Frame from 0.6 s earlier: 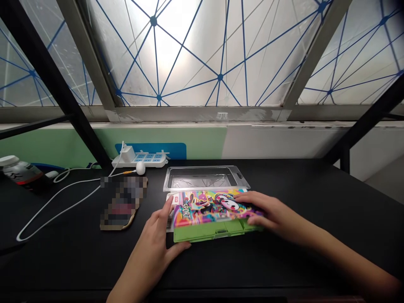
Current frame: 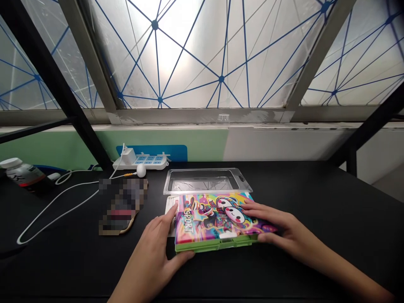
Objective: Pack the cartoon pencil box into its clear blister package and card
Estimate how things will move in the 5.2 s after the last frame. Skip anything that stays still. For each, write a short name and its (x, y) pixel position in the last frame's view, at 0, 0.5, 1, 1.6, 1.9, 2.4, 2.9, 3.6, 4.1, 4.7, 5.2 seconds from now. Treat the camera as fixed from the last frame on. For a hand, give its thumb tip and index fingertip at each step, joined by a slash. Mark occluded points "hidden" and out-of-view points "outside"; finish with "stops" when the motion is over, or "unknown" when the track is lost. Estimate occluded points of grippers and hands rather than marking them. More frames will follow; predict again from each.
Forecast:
cartoon pencil box: (218, 226) (216, 219) (208, 220) (210, 218) (209, 217) (214, 219) (215, 219) (214, 211) (204, 174) (201, 178) (203, 178)
left hand: (185, 246)/(177, 205) (183, 236)/(182, 217) (181, 229)/(176, 207) (177, 230)/(173, 198) (175, 235)/(181, 208) (180, 234)/(175, 205) (165, 236)/(172, 205) (183, 233)/(175, 199) (186, 181)/(179, 165) (184, 184)/(177, 169) (185, 183)/(181, 172)
right hand: (257, 233)/(243, 212) (247, 213)/(243, 203) (214, 216)/(214, 205) (202, 205)/(206, 201) (207, 212)/(208, 206) (260, 265)/(238, 215) (255, 226)/(250, 211) (253, 225)/(250, 194) (229, 184)/(228, 169) (229, 186)/(223, 175) (219, 220)/(209, 203)

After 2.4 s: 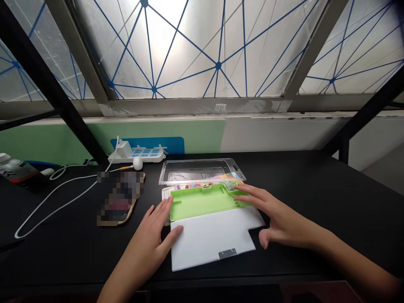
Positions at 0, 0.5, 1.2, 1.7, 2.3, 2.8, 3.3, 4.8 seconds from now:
cartoon pencil box: (211, 208) (212, 208) (211, 201) (202, 165) (199, 169) (201, 169) (198, 168) (195, 181)
cartoon printed backing card: (203, 185) (203, 185) (203, 185) (203, 185) (203, 185) (208, 191) (217, 205) (258, 184)
left hand: (178, 223)/(173, 196) (163, 225)/(170, 196) (182, 222)/(173, 190) (184, 173)/(177, 157) (182, 175)/(175, 161) (183, 175)/(179, 164) (186, 177)/(185, 165) (189, 179)/(189, 175)
right hand: (255, 248)/(234, 203) (251, 213)/(246, 199) (249, 212)/(246, 183) (227, 175)/(226, 160) (226, 176)/(221, 166) (216, 209)/(207, 193) (210, 232)/(201, 210) (236, 172)/(240, 178)

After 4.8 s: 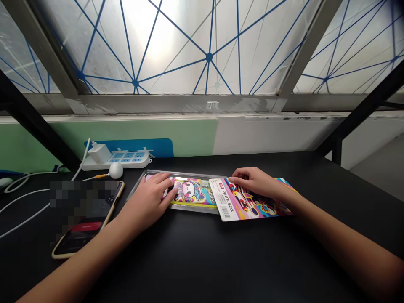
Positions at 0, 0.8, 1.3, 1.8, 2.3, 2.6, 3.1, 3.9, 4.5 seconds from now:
cartoon pencil box: (182, 191) (184, 191) (186, 194) (194, 203) (203, 197) (188, 198) hidden hidden (191, 188)
clear plastic blister tray: (183, 193) (187, 192) (187, 196) (194, 203) (197, 198) (177, 200) hidden hidden (190, 188)
cartoon printed backing card: (256, 199) (270, 192) (269, 197) (254, 204) (261, 198) (239, 198) (205, 198) (204, 199) (191, 181)
left hand: (175, 189)/(176, 184) (175, 193)/(175, 183) (175, 204)/(177, 185) (184, 210)/(190, 193) (147, 169)/(161, 163) (147, 174)/(160, 160) (160, 179)/(156, 164) (162, 174)/(159, 171) (134, 158)/(139, 185)
right hand: (229, 178)/(233, 184) (241, 173)/(245, 178) (236, 176)/(243, 183) (227, 180)/(231, 187) (237, 186)/(237, 180) (213, 186)/(213, 175) (185, 185)/(187, 174) (224, 183)/(233, 182) (231, 194)/(239, 194)

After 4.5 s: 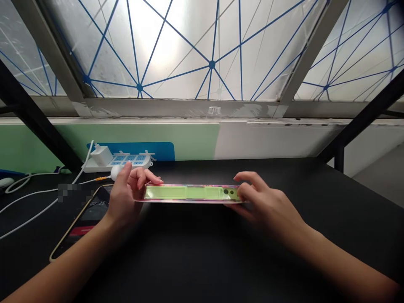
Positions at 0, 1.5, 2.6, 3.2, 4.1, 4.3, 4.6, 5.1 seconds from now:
cartoon pencil box: (193, 193) (200, 200) hidden hidden (183, 197) (191, 196) (188, 196) (188, 189)
clear plastic blister tray: (193, 194) (200, 202) hidden hidden (184, 198) (192, 197) (190, 196) (190, 190)
cartoon printed backing card: (193, 185) (199, 189) (197, 195) (215, 195) (239, 193) (252, 194) (251, 192) (269, 191)
left hand: (137, 161)/(141, 188) (177, 204)/(176, 196) (189, 217)/(183, 183) (189, 218)/(184, 184) (190, 218)/(182, 183) (189, 218)/(183, 184) (193, 217)/(188, 184) (183, 202)/(184, 181)
right hand: (233, 200)/(241, 200) (228, 203)/(224, 196) (217, 241)/(202, 193) (225, 222)/(218, 191) (227, 213)/(217, 192) (236, 214)/(229, 192) (205, 212)/(198, 187) (242, 196)/(222, 182)

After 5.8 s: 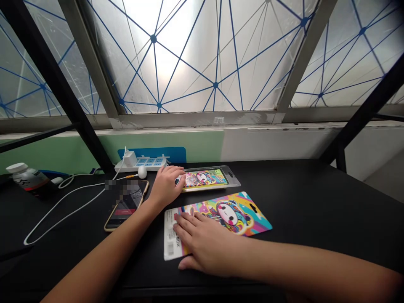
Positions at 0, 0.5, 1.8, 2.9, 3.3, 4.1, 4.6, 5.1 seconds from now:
cartoon pencil box: (199, 178) (199, 177) (202, 178) (198, 178) (198, 180) (205, 180) (212, 208) (215, 208)
cartoon printed backing card: (215, 223) (206, 201) (203, 198) stops
left hand: (184, 175)/(186, 176) (183, 182)/(183, 173) (190, 188)/(188, 176) (182, 180)/(177, 165) (181, 182)/(178, 165) (180, 187)/(187, 179) (183, 224)/(188, 209) (182, 223)/(183, 190)
right hand: (177, 265)/(173, 226) (175, 227)/(169, 208) (204, 178)/(205, 184) (210, 178)/(214, 170) (211, 174)/(210, 170) (230, 185)/(220, 173) (240, 216)/(230, 204) (242, 222)/(233, 197)

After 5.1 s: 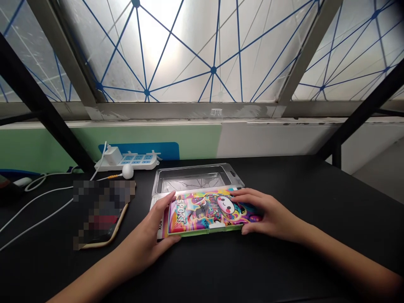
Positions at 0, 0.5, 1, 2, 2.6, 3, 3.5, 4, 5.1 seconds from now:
cartoon pencil box: (211, 214) (213, 212) (214, 217) (214, 217) (209, 215) (209, 212) (210, 220) (214, 220) (206, 182)
left hand: (173, 233)/(174, 194) (173, 233)/(163, 186) (167, 221)/(164, 190) (177, 242)/(173, 192) (177, 241)/(170, 188) (175, 238)/(171, 192) (162, 232)/(173, 200) (167, 230)/(172, 198) (180, 198)/(165, 167)
right hand: (242, 229)/(231, 201) (246, 187)/(237, 192) (247, 225)/(236, 202) (242, 205)/(252, 205) (205, 204)/(208, 203) (207, 199)/(209, 195) unknown

